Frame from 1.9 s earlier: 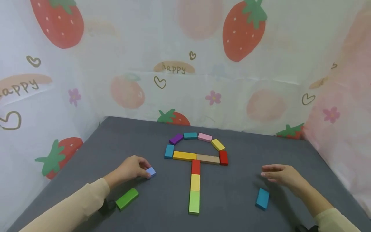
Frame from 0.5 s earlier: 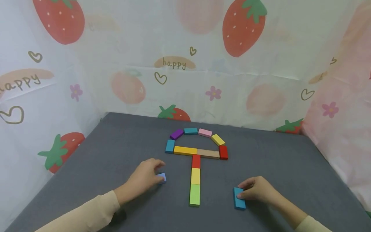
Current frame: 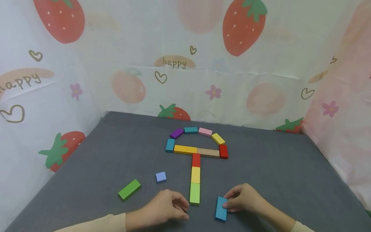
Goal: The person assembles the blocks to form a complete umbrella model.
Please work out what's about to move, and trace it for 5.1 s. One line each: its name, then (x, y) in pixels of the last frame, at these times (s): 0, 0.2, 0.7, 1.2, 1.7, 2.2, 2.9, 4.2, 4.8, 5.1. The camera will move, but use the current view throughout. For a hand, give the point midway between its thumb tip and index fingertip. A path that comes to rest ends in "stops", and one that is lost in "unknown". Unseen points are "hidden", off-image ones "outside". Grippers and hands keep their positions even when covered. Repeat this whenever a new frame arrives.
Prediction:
light blue rectangular block: (221, 209) (213, 214) (198, 224) (188, 222) (187, 218) stops
green rectangular block: (129, 189) (129, 189) (129, 189) (129, 189) (129, 189) (129, 189) (129, 189) (151, 205) (169, 204) (171, 206)
left hand: (186, 207) (188, 213) (187, 216) (185, 212) (184, 209) (184, 207) (184, 207) (152, 193) (162, 194) (164, 194)
right hand: (219, 198) (213, 203) (200, 212) (193, 210) (192, 208) (192, 207) (192, 207) (202, 204) (196, 204) (196, 204)

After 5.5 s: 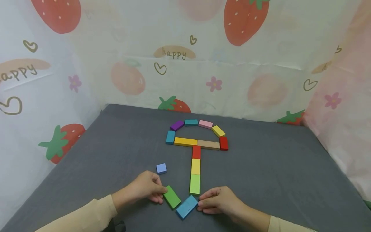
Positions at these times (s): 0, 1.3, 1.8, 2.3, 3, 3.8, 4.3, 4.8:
small lavender square block: (161, 169) (161, 169) (167, 174) (175, 181) stops
left hand: (165, 186) (158, 165) (166, 169) (172, 174) stops

